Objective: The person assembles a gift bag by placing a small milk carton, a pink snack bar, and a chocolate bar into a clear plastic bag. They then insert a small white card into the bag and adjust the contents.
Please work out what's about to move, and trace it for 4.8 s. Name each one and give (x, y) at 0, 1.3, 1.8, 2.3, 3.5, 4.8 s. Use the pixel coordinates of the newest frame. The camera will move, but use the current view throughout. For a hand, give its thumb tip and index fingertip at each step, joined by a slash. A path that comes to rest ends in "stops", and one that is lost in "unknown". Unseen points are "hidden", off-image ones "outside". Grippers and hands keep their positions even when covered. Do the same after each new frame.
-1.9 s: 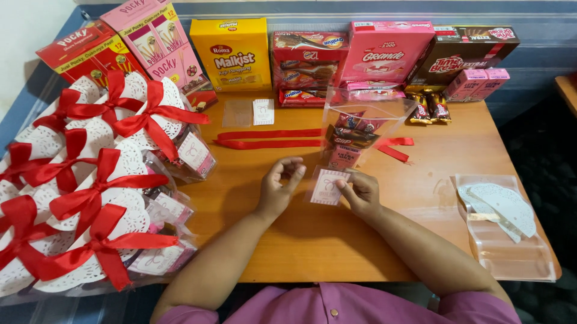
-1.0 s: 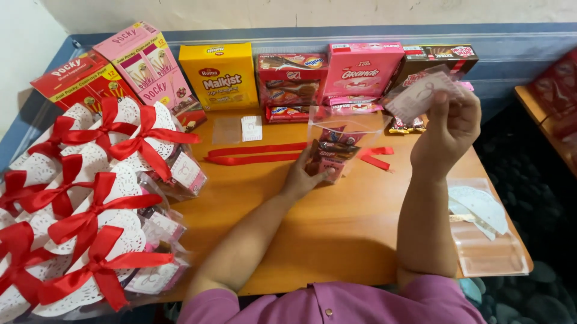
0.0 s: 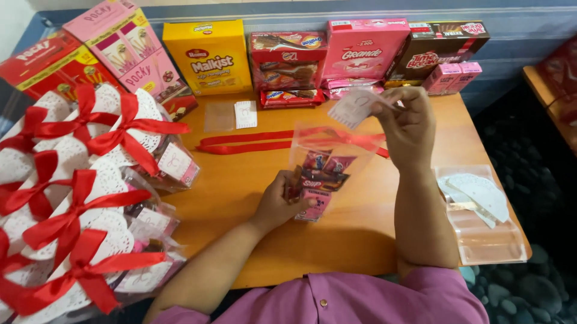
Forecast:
small white and pink card in a clear sleeve: (357, 107) (344, 128) (365, 113) (338, 143) (365, 131) (356, 147)
right hand: (379, 104)/(393, 102) (359, 123)/(374, 121) (396, 108)/(403, 104) (352, 128)/(362, 128) (369, 124)/(371, 124) (358, 140)/(356, 142)

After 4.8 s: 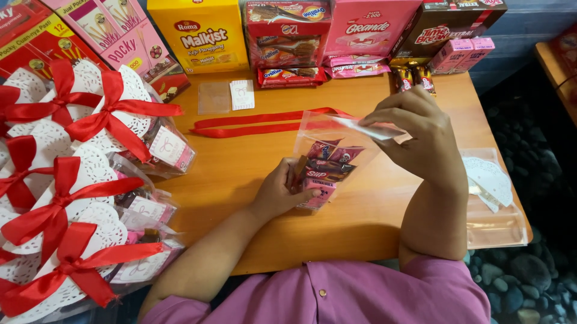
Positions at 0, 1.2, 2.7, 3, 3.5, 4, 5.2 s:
small white and pink card in a clear sleeve: (365, 129) (356, 143) (330, 180) (329, 178) (331, 178) (324, 183) (321, 173)
left hand: (316, 194)/(300, 172) (317, 195)/(302, 173) (320, 196)/(303, 173) (319, 197)/(304, 170) (318, 195)/(301, 171) (320, 199)/(304, 169) (329, 193)/(312, 170)
right hand: (367, 121)/(366, 123) (353, 158)/(361, 128) (344, 177)/(345, 164) (341, 169)/(344, 156) (337, 164)/(338, 155) (333, 163)/(332, 160) (337, 147)/(336, 136)

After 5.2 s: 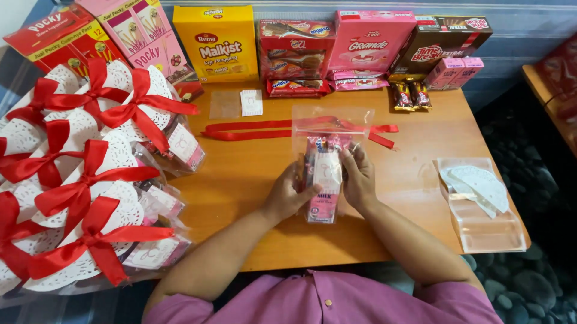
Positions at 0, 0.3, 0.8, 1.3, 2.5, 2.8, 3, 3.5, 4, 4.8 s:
small white and pink card in a clear sleeve: (326, 172) (317, 191) (317, 202) (311, 199) (315, 204) (315, 204) (315, 205) (315, 207) (314, 205) (310, 205)
clear zip bag filled with snacks and a milk carton: (327, 164) (313, 183) (316, 191) (310, 187) (313, 191) (313, 192) (314, 193) (314, 194) (314, 193) (308, 192)
left hand: (334, 189)/(317, 170) (305, 170)/(304, 159) (308, 174)/(307, 174) (304, 173)/(302, 173) (311, 174)/(310, 175) (310, 176)/(309, 177) (308, 177)/(308, 177) (311, 179)/(308, 179) (291, 161)/(286, 170) (298, 165)/(293, 163)
right hand: (342, 148)/(340, 138) (326, 161)/(322, 156) (350, 158)/(340, 161) (343, 152)/(339, 163) (334, 159)/(332, 164) (325, 164)/(326, 169) (324, 164)/(325, 169) (316, 168)/(321, 173) (318, 165)/(322, 171) (310, 165)/(313, 171)

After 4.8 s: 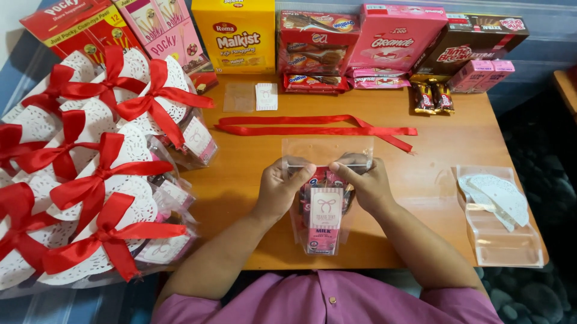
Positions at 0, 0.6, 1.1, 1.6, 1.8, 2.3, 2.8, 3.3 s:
small white and pink card in a clear sleeve: (326, 208) (313, 200) (312, 198) (311, 202) (315, 194) (328, 166) (316, 155) (317, 156)
clear zip bag filled with snacks and a milk carton: (325, 195) (311, 189) (309, 187) (308, 190) (314, 180) (332, 150) (319, 139) (319, 139)
left hand: (316, 167)/(311, 164) (307, 161)/(302, 157) (306, 159)/(301, 156) (309, 162)/(303, 157) (309, 158)/(306, 149) (331, 177)/(314, 145) (317, 165)/(299, 135) (290, 140)/(311, 144)
right hand: (328, 167)/(331, 173) (310, 160)/(314, 161) (307, 159)/(311, 160) (307, 161)/(310, 162) (318, 151)/(322, 152) (368, 115)/(355, 131) (355, 135)/(339, 155) (356, 141)/(340, 165)

